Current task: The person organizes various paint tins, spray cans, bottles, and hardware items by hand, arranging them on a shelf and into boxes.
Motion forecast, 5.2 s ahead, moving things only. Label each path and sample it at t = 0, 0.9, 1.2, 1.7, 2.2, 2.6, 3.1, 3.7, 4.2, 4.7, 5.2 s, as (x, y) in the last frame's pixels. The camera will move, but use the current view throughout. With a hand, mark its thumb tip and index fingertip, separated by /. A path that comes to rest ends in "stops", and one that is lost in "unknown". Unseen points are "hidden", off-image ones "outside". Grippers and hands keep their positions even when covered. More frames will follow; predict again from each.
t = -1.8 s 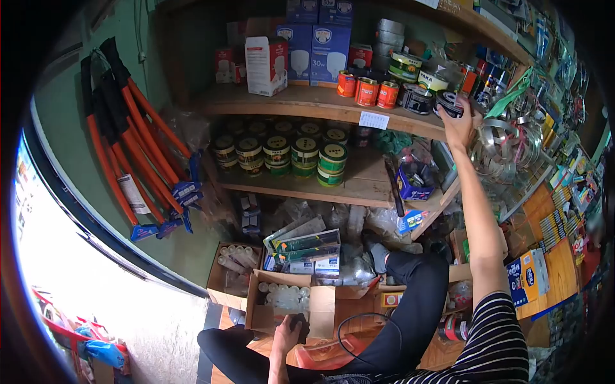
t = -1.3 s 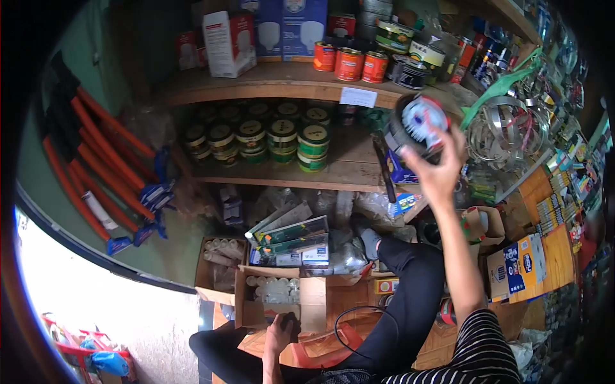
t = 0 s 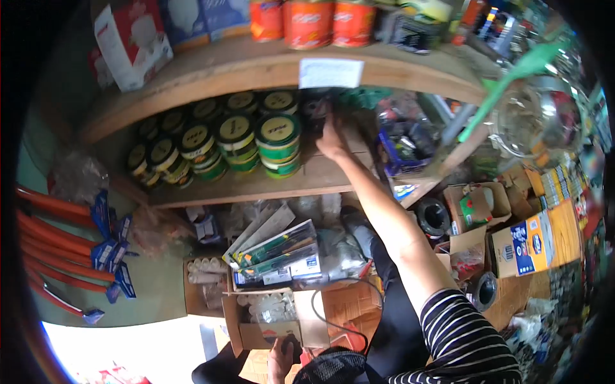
black paint tin: (411, 34) (411, 34) (411, 34) (411, 34) (404, 28) (415, 12) (430, 19) (363, 218) (320, 101) stops
dark cleaning rag: (292, 348) (300, 370) (297, 355) (288, 361) (287, 359) (289, 360) (289, 358) (284, 355) (273, 346) stops
left hand: (293, 344)/(287, 336) (279, 353)/(286, 339) (296, 346)/(296, 343) (283, 352)/(282, 348) (285, 351)/(284, 348) (287, 353)/(285, 349) (286, 350)/(285, 347) (281, 347)/(281, 345) (269, 335)/(269, 333) stops
right hand: (317, 134)/(329, 106) (299, 366)/(289, 356) (422, 138)/(423, 127) (402, 32)/(423, 15) (412, 36)/(430, 23) (421, 46)/(443, 40) (417, 45)/(465, 35) (345, 288)/(391, 176) (315, 120)/(315, 84) (308, 119)/(339, 90) (307, 117)/(333, 94)

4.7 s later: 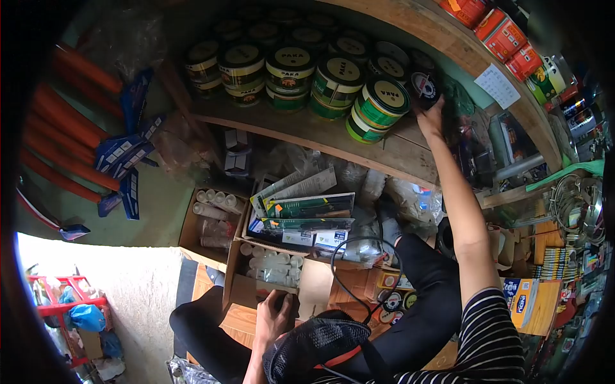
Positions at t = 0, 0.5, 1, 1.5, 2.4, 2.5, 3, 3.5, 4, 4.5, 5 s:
black paint tin: hidden hidden hidden hidden (396, 301) (396, 301) (396, 299) (427, 296) (471, 287) (424, 135) (409, 127)
dark cleaning rag: (287, 308) (287, 311) (283, 319) (276, 325) (274, 342) (268, 341) (289, 346) (291, 346) (294, 338) (283, 334) (288, 341)
left hand: (290, 296)/(287, 296) (289, 299)/(287, 297) (285, 307)/(282, 302) (278, 314)/(274, 309) (284, 327)/(278, 323) (276, 327)/(270, 322) (297, 333)/(291, 329) (296, 333)/(291, 330) (300, 328)/(297, 324) (288, 322)/(287, 318) (293, 327)/(291, 326)
right hand: (406, 99)/(442, 88) (405, 96)/(433, 89) (382, 145)/(387, 142) (390, 155)/(400, 150) (419, 322)/(417, 323) (392, 337)/(390, 339) (383, 297)/(404, 306) (384, 317)/(404, 318) (458, 288)/(485, 283) (415, 153)/(444, 124) (399, 142)/(431, 127)

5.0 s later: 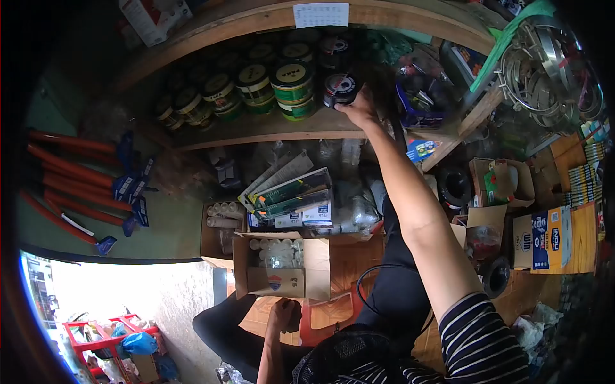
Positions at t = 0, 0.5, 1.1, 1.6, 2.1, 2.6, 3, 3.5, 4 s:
black paint tin: (426, 284) (426, 284) (426, 284) (426, 284) (426, 284) (420, 289) (431, 298) (473, 246) (335, 78)
dark cleaning rag: (292, 316) (293, 319) (294, 325) hidden hidden hidden hidden (327, 312) (310, 299)
left hand: (293, 301)/(294, 303) (293, 304)/(293, 304) (300, 311)/(297, 311) (313, 307)/(309, 305) (315, 306)/(311, 302) (324, 309)/(318, 304) (332, 306)/(326, 300) (328, 302)/(329, 298) (302, 290)/(304, 286)
right hand: (333, 107)/(363, 81) (335, 108)/(352, 86) (477, 217)/(476, 204) (407, 301)/(423, 304) (432, 262)/(439, 264) (418, 278)/(431, 290) (433, 289)/(438, 303) (479, 246)/(490, 238) (321, 69)/(351, 57)

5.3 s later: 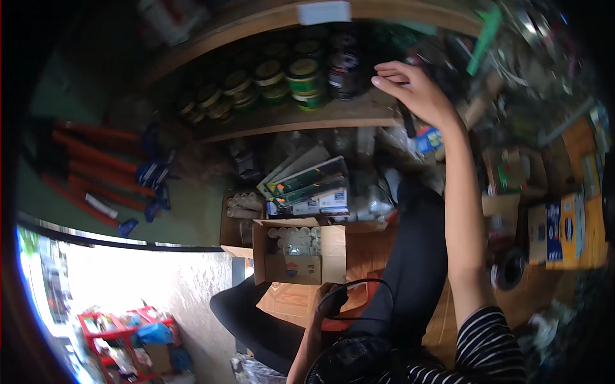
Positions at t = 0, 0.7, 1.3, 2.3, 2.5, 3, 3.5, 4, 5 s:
orange paint tin: hidden (427, 271) hidden (294, 318) (304, 295) (325, 262) (377, 91) (367, 91) (374, 92)
dark cleaning rag: (333, 300) (339, 301) (343, 301) hidden hidden (327, 308) (321, 282) stops
left hand: (336, 285)/(338, 286) (333, 294)/(332, 297) (345, 292)/(345, 291) (257, 296)/(299, 265) (277, 290)/(303, 269) (299, 274)/(325, 258) (306, 262)/(322, 254) (305, 266)/(319, 260) (307, 267)/(320, 260)
right hand: (377, 79)/(377, 71) (412, 277)/(436, 270) (420, 285)/(438, 278) (311, 346)/(304, 286) (303, 330)/(295, 287) (322, 287)/(348, 228) (364, 95)/(397, 63) (354, 90)/(386, 64) (362, 89)/(389, 64)

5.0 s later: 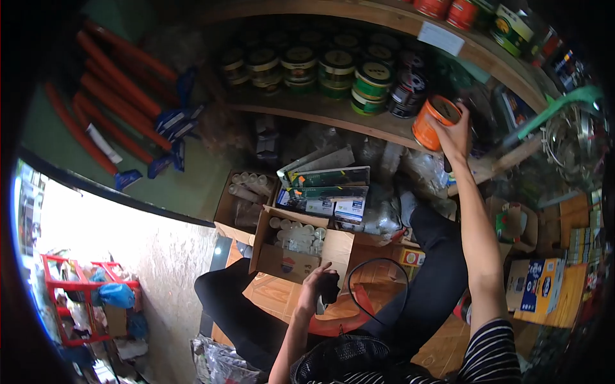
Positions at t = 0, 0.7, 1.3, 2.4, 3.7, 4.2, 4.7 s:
orange paint tin: (435, 122) (331, 152) (445, 109) (386, 32) (384, 30) (382, 38) hidden
dark cleaning rag: (328, 288) (336, 277) (343, 267) hidden hidden hidden (355, 227)
left hand: (319, 269)/(330, 264) (359, 197)/(320, 153) (352, 261)/(348, 262) (362, 295)/(359, 295) (357, 290)/(355, 291) (353, 286)/(352, 287) (344, 202)/(346, 184)
right hand: (429, 116)/(457, 103) (337, 187)/(354, 108) (441, 108)/(462, 89) (382, 22)/(399, 11) (376, 38)/(394, 27) (387, 38)/(403, 30) (345, 237)/(340, 196)

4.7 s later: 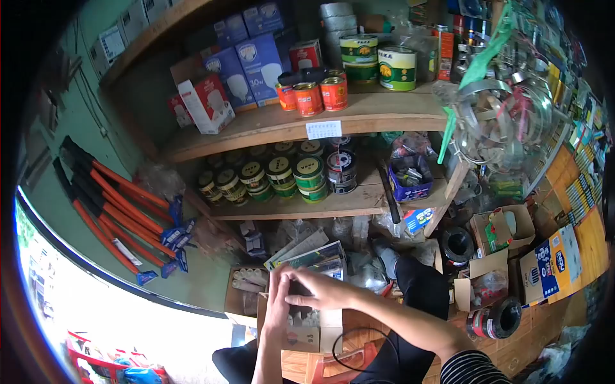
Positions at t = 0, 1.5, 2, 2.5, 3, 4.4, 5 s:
large green and white paint tin: (397, 68) (412, 64) (409, 64) (317, 218) (274, 259) hidden hidden
dark cleaning rag: (299, 292) (346, 216) (346, 249) (346, 281) (320, 300) hidden hidden
left hand: (282, 276)/(288, 264) (426, 72)/(407, 56) (425, 85)/(412, 38) (336, 230)/(302, 176) (286, 272)/(271, 250) (271, 112)/(275, 112) (279, 116)/(274, 113)
right hand: (290, 299)/(286, 273) (331, 206)/(336, 196) (325, 212)/(328, 200) (355, 204)/(328, 211) (300, 250)/(293, 270) (337, 304)/(329, 294) (346, 284)/(332, 261)

